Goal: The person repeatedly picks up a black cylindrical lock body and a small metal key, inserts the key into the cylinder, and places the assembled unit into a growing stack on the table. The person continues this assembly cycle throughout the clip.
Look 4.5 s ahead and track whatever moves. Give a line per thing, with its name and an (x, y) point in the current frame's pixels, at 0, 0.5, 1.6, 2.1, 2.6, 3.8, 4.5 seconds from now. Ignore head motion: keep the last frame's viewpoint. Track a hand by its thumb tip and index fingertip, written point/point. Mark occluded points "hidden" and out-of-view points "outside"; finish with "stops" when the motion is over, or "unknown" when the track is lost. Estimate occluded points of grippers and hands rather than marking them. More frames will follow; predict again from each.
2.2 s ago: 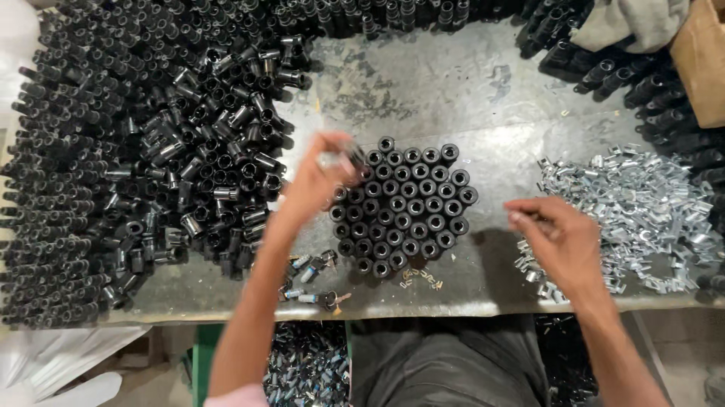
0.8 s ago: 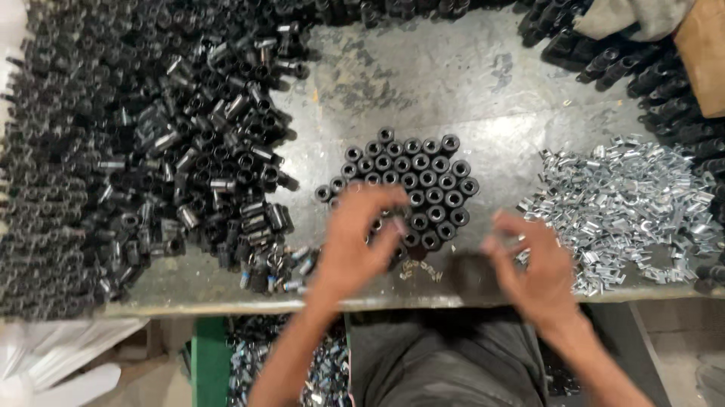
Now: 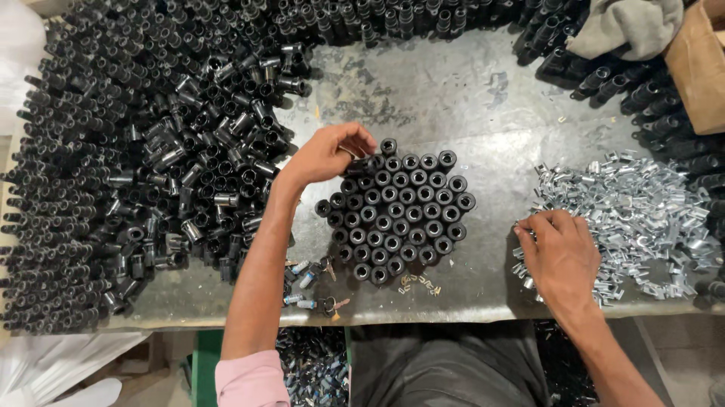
black cylindrical lock body: (365, 158) (350, 137) (338, 170) stops
black cylindrical lock body: hidden hidden (409, 249) (405, 288) (405, 294) (332, 245) (412, 290)
small silver metal key: hidden (524, 221) (422, 252) (409, 277) (421, 286) hidden hidden
left hand: (348, 158)/(367, 148) (357, 156)/(358, 136) (412, 256)/(404, 235) (410, 287)/(403, 269) (417, 303)/(405, 287) (344, 250)/(327, 232) (416, 298)/(403, 281)
right hand: (520, 229)/(525, 226) (519, 225)/(527, 220) (435, 261)/(432, 250) (415, 305)/(419, 275) (416, 317)/(417, 290) (475, 275)/(469, 263) (422, 304)/(420, 286)

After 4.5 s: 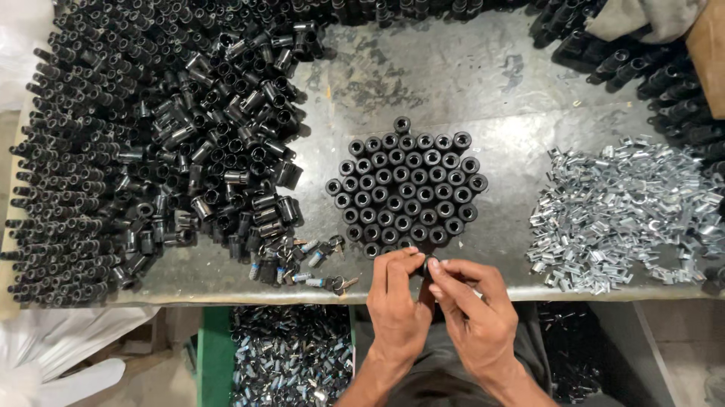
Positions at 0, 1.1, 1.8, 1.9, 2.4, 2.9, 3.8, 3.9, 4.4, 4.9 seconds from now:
black cylindrical lock body: (428, 268) (483, 199) stops
black cylindrical lock body: (288, 174) (277, 167) (434, 260) (441, 258) (449, 265) (469, 143) (478, 146) stops
black cylindrical lock body: hidden hidden hidden hidden hidden hidden (405, 216) (416, 230) (437, 246) (378, 139)
small silver metal key: hidden hidden hidden hidden hidden hidden (465, 222) (436, 226) (445, 244) hidden
left hand: (430, 278)/(418, 260) (288, 168)/(283, 154) (433, 265)/(430, 241) (435, 272)/(438, 246) (453, 266)/(442, 244) (391, 220)/(378, 202) (401, 230)/(397, 207) (415, 237)/(410, 214) (432, 248)/(431, 231) (388, 153)/(380, 134)
right hand: (437, 283)/(436, 265) (529, 215)/(529, 202) (462, 270)/(459, 257) (459, 269)/(456, 256) (457, 265)/(467, 239) (487, 140)/(483, 136) (478, 219)/(470, 207) (454, 237)/(445, 223) (449, 249)/(447, 235) (531, 178)/(541, 165)

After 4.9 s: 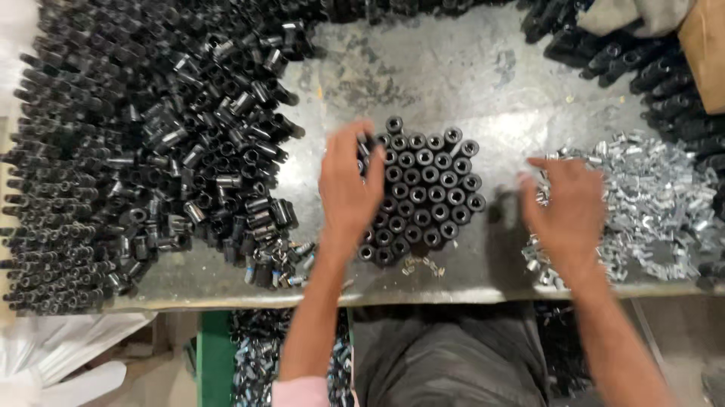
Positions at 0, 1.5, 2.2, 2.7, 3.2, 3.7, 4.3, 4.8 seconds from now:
black cylindrical lock body: hidden (436, 237) (432, 269) (434, 269) (350, 146) (352, 138) stops
black cylindrical lock body: hidden hidden hidden hidden hidden (281, 28) (418, 223) (439, 253)
small silver metal key: hidden (446, 234) (438, 264) (442, 264) hidden hidden hidden hidden
small silver metal key: hidden hidden hidden hidden hidden hidden (471, 228) (446, 251)
left hand: (379, 159)/(371, 140) (431, 250)/(437, 220) (428, 281)/(436, 250) (422, 285)/(437, 250) (347, 165)/(352, 138) (290, 40)/(282, 31) (410, 235)/(411, 203) (434, 261)/(439, 236)
right hand: (521, 182)/(531, 168) (458, 245)/(455, 233) (452, 282)/(448, 267) (454, 278)/(446, 268) (513, 187)/(518, 170) (532, 186)/(527, 177) (483, 233)/(478, 220) (459, 267)/(447, 252)

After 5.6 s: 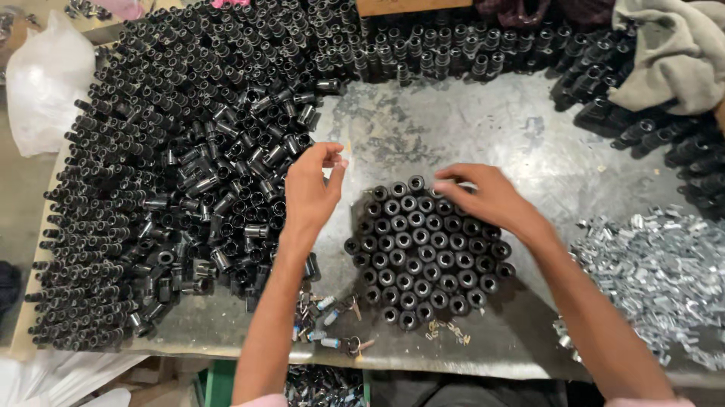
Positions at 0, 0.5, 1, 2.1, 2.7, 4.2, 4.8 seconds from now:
black cylindrical lock body: hidden (318, 83) (425, 256) (386, 161) (408, 182) stops
black cylindrical lock body: hidden hidden hidden hidden (305, 103) (389, 183) (392, 182)
left hand: (342, 164)/(337, 149) (330, 92)/(331, 85) (426, 263)/(424, 235) (381, 177)/(396, 155) (329, 130)/(324, 118) (371, 176)/(390, 162) (359, 201)/(364, 179)
right hand: (445, 187)/(445, 175) (562, 245)/(568, 235) (541, 265)/(540, 253) (564, 235)/(579, 223) (576, 242)/(571, 230) (552, 261)/(547, 245) (564, 281)/(557, 265)

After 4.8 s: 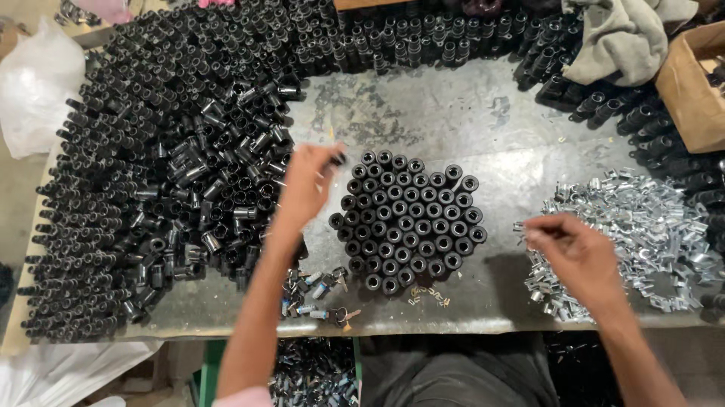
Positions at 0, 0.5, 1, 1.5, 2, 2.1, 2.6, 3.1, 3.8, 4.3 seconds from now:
black cylindrical lock body: (336, 161) (432, 266) (426, 267) (431, 158) stops
black cylindrical lock body: hidden hidden hidden hidden (285, 129) (295, 138) (411, 257) (420, 260) (425, 141) (425, 141)
small silver metal key: (520, 227) (442, 264) hidden hidden hidden hidden hidden hidden hidden hidden
small silver metal key: hidden hidden hidden hidden hidden (527, 211) (422, 259) hidden hidden hidden
left hand: (338, 172)/(341, 149) (430, 267)/(426, 248) (432, 263)/(423, 252) (377, 258)/(361, 241) (299, 145)/(299, 131) (300, 149)/(297, 125) (410, 264)/(404, 236) (420, 258)/(414, 244) (330, 214)/(324, 204) (302, 148)/(300, 129)
right hand: (531, 234)/(524, 221) (451, 269)/(448, 257) (435, 277)/(442, 255) (433, 153)/(435, 142) (523, 215)/(518, 203) (525, 216)/(519, 204) (435, 263)/(431, 249) (430, 269)/(432, 244) (465, 167)/(470, 156) (523, 218)/(531, 213)

